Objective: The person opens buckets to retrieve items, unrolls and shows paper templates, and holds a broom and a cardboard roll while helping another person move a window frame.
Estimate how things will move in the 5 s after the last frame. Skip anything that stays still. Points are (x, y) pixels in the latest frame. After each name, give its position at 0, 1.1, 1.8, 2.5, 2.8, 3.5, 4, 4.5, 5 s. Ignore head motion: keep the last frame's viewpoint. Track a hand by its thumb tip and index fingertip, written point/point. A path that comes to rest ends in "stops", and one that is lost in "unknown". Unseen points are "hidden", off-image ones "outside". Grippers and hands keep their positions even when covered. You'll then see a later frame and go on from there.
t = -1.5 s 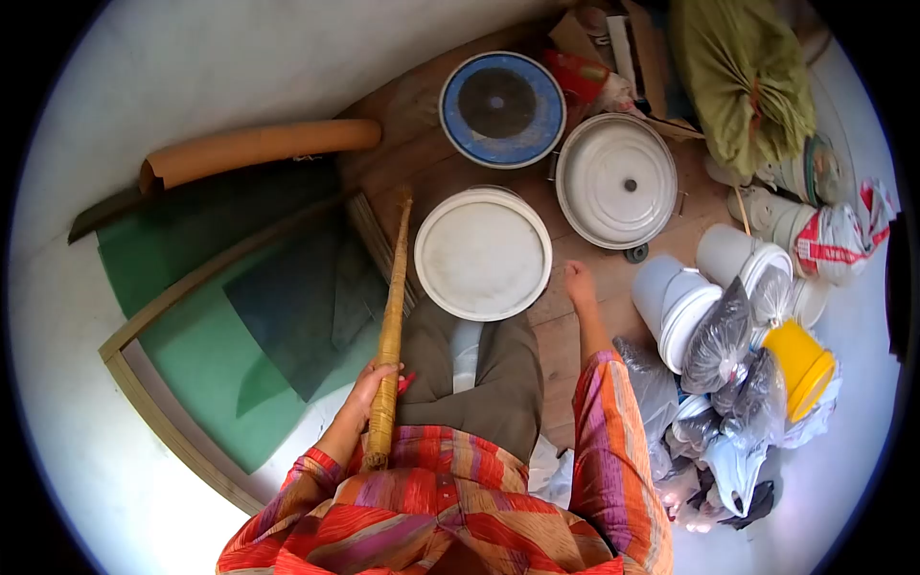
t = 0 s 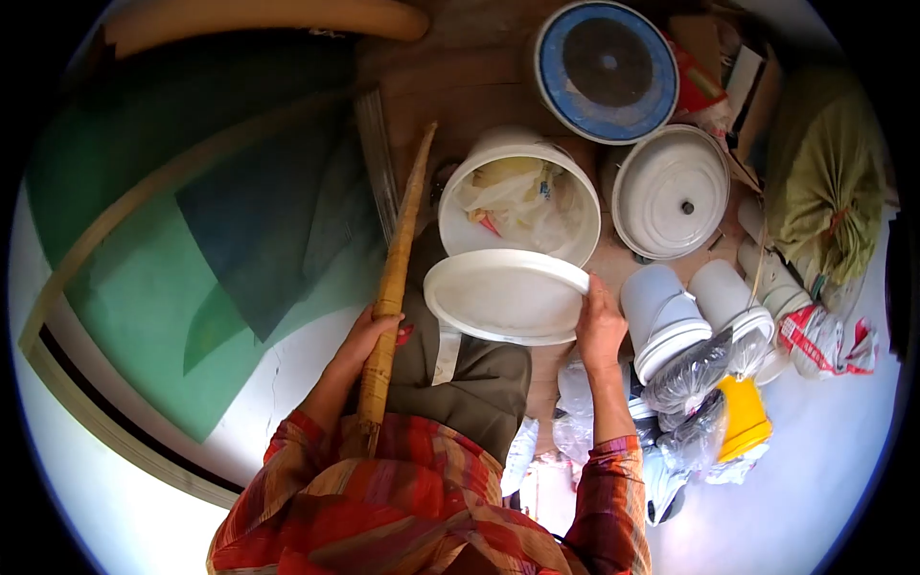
straw broom with wrapped handle: (392, 285) (457, 290) (457, 290) (457, 290) (457, 290) (457, 290) (457, 290) (457, 290) (472, 300)
round white bucket lid: (507, 296) (577, 358) (580, 354) (581, 348) (576, 351) (575, 352) (579, 345) (579, 340) (586, 356)
translucent plastic bag with yellow and blue print: (515, 201) (517, 196) (511, 224) (507, 219) (510, 193) (510, 207) (506, 206) stops
left hand: (400, 316)/(394, 307) (514, 232)/(530, 221) (499, 322)/(513, 311) (510, 279)/(505, 262) (552, 202)/(563, 189) (501, 203)/(505, 194) (519, 207)/(518, 205) (488, 273)/(495, 264) (448, 300)/(418, 264)
right hand: (591, 300)/(594, 275) (606, 405)/(607, 399) (608, 401)/(608, 395) (609, 398)/(608, 393) (604, 399)/(602, 394) (600, 398)/(599, 393) (604, 394)/(603, 388) (600, 394)/(598, 391) (549, 391)/(547, 388)

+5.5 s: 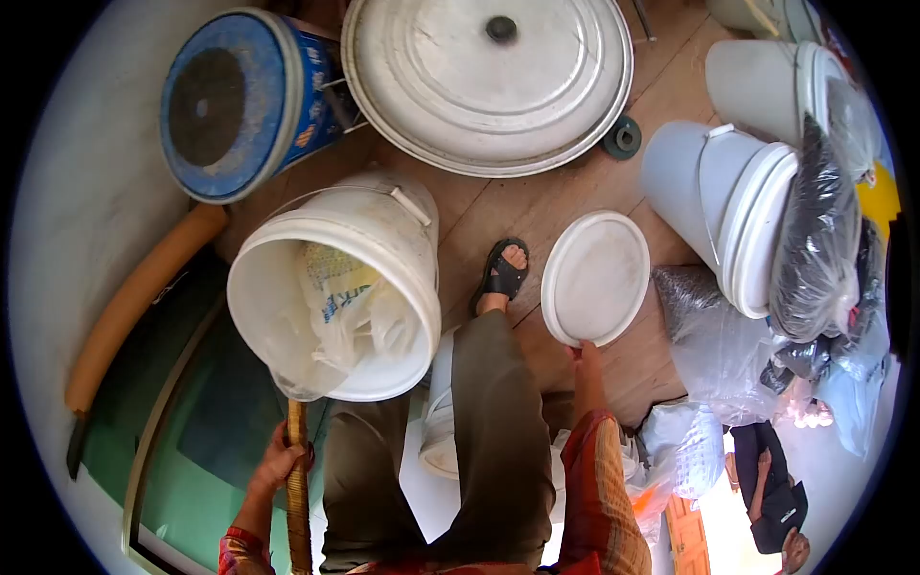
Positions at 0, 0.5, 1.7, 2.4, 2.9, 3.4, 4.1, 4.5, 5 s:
straw broom with wrapped handle: (296, 424) (311, 421) (310, 421) (279, 423) (266, 410) (277, 400) (292, 412) (294, 411) (300, 419)
round white bucket lid: (595, 279) (583, 260) stops
brown abrasive disc: hidden hidden (547, 192) (535, 288) (354, 262) (386, 241) (386, 251) (410, 233) hidden
left hand: (302, 450)/(288, 422) (325, 434)/(313, 418) (323, 430)/(316, 416) (314, 433)/(312, 423) (318, 436)/(314, 421) (320, 436)/(317, 425) stops
right hand: (581, 339)/(580, 335) (597, 193)/(601, 187) (533, 196)/(559, 178) (548, 308)/(547, 294) (349, 271)/(352, 267) (383, 247)/(382, 248) (381, 264)/(381, 259) (407, 251)/(406, 251) (559, 228)/(557, 221)

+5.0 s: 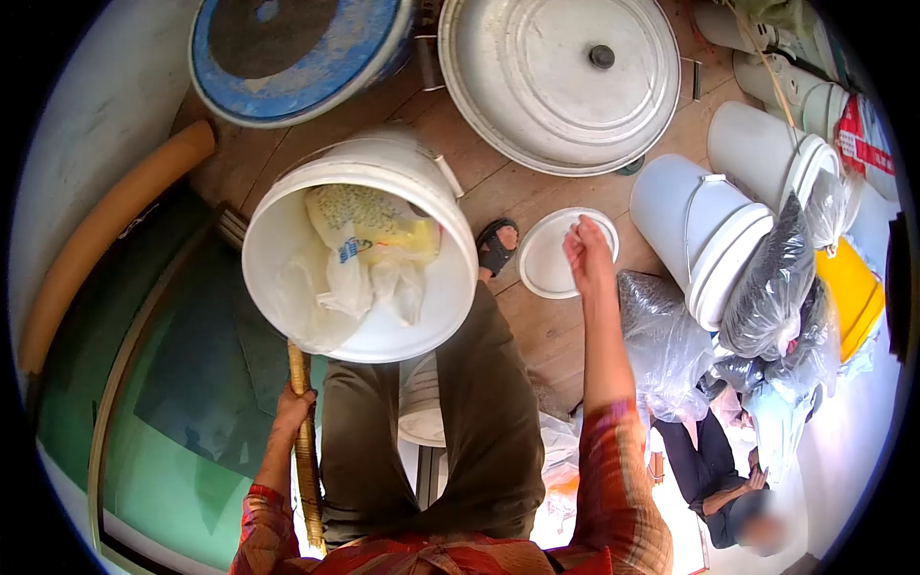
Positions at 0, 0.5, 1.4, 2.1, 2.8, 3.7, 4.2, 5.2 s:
straw broom with wrapped handle: (299, 377) (316, 386) (288, 379) (276, 370) (284, 358) (302, 380) stops
round white bucket lid: (561, 253) (561, 253) (561, 253) (561, 253) (561, 253) (566, 251) (568, 256) (377, 295)
dark green abrasive disc: (630, 165) (621, 206) (575, 347) (312, 281) (371, 193) hidden hidden hidden
left hand: (312, 394)/(304, 385) (336, 373)/(316, 366) (302, 393)/(290, 382) (288, 398)/(291, 388) (292, 397)/(293, 385) (318, 391)/(306, 382) (326, 391)/(310, 384) (314, 392)/(304, 378)
right hand: (584, 226)/(581, 218) (624, 170)/(635, 168) (570, 362)/(574, 355) (341, 293)/(351, 285) (363, 205)/(372, 191) (523, 268)/(518, 265) (530, 275)/(526, 272) (458, 337)/(460, 315)

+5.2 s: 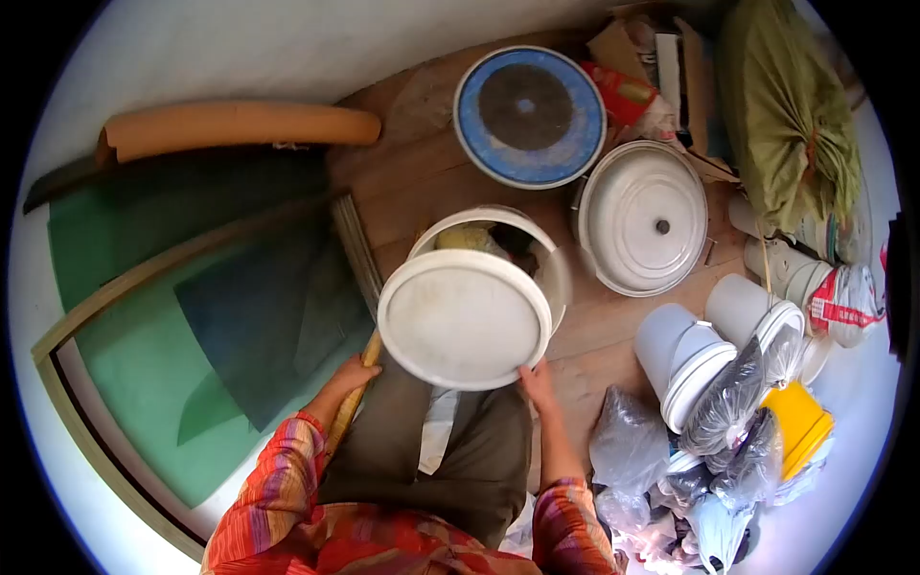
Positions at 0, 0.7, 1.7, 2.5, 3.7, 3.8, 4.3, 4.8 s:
straw broom with wrapped handle: (369, 355) (369, 339) (366, 339) (351, 349) (392, 321) (394, 316) (395, 313) (366, 361)
white plastic bucket with wire handle: (496, 244) (496, 244) (482, 277) (486, 288) (486, 288) (486, 288) (485, 291) (509, 327)
round white bucket lid: (464, 319) (484, 297) (487, 294) (485, 293) (485, 293) (485, 293) (486, 294) (512, 332)
left hand: (379, 368)/(366, 356) (367, 367)/(355, 356) (363, 372)/(360, 367) (352, 371)/(348, 363) (404, 297)/(403, 305) (410, 296)/(408, 303) (409, 299)/(404, 304) (379, 361)/(378, 368)
right hand: (521, 365)/(526, 352) (546, 329)/(564, 320) (506, 197)/(503, 204) (571, 287)/(576, 296) (574, 322)/(580, 316) (572, 322)/(577, 319) (459, 334)/(460, 342) (514, 394)/(508, 396)

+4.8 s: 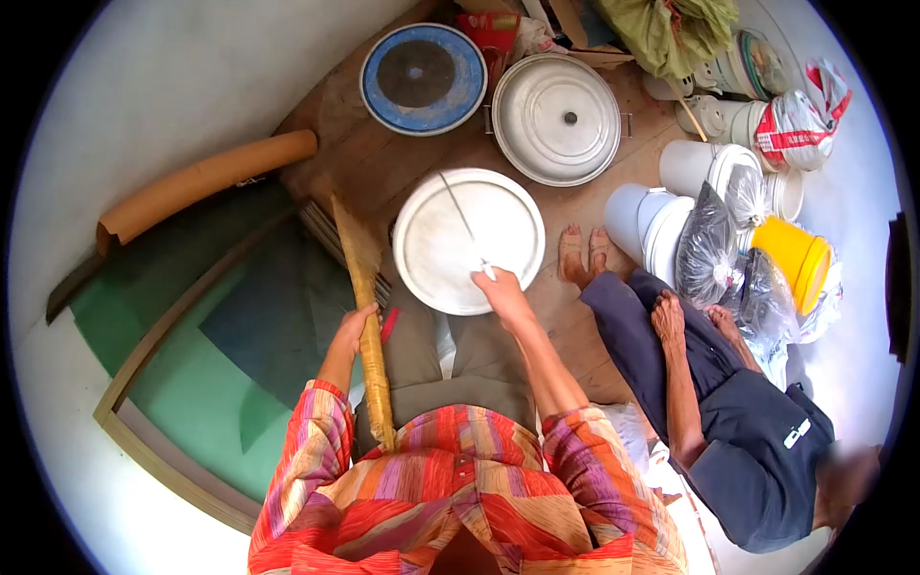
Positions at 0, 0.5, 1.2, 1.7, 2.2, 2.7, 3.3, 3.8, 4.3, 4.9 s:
straw broom with wrapped handle: (367, 309) (339, 309) (345, 320) (360, 319) (369, 317) (373, 318) (386, 307) (363, 288) (288, 234) (260, 156)
white plastic bucket with wire handle: (469, 241) (524, 263) (544, 292) (555, 303) (569, 303) (579, 301) (586, 301) (592, 304) (589, 295) (589, 295)
round white bucket lid: (469, 241) (531, 273) (554, 304) (566, 317) (581, 322) (593, 320) (597, 316) (603, 318) stops
left hand: (376, 304)/(378, 312) (351, 305)/(352, 314) (359, 326)/(355, 334) (374, 327)/(363, 337) (385, 333)/(365, 339) (388, 338)/(372, 344) (399, 339)/(377, 346) (371, 316)/(363, 315) (293, 260)/(290, 245) (259, 180)/(256, 167)
right hand: (477, 277)/(477, 284) (547, 303)/(551, 315) (584, 331)/(586, 343) (589, 344)/(591, 354) (609, 350)/(609, 364) (628, 351)/(627, 363) (626, 349)/(622, 350) (620, 362)/(617, 359) (547, 271)/(541, 262) (469, 209)/(468, 212)

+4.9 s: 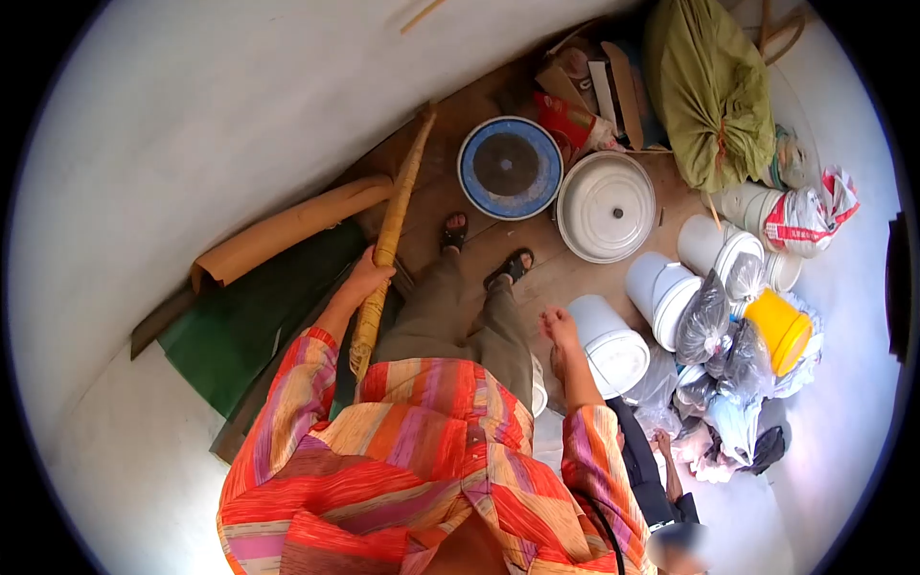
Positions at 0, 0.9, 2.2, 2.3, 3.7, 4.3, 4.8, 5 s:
straw broom with wrapped handle: (388, 241) (432, 259) (419, 202) (417, 202) (418, 207) (423, 229) (423, 242) (424, 242)
flattened red bread carton: (563, 121) (563, 121) (563, 121) (565, 128) (643, 121) (660, 286) (657, 352) (655, 352)
left hand: (394, 268)/(380, 246) (441, 288)/(424, 271) (415, 239)/(401, 229) (412, 238)/(397, 228) (416, 239)/(406, 233) (421, 265)/(408, 232) (425, 275)/(413, 244) (432, 247)/(427, 222)
right hand: (548, 309)/(545, 308) (571, 266)/(573, 258) (587, 155)/(598, 152) (582, 149)/(592, 147) (662, 160)/(662, 159) (658, 338)/(655, 328) (639, 406)/(637, 390) (635, 406)/(632, 390)

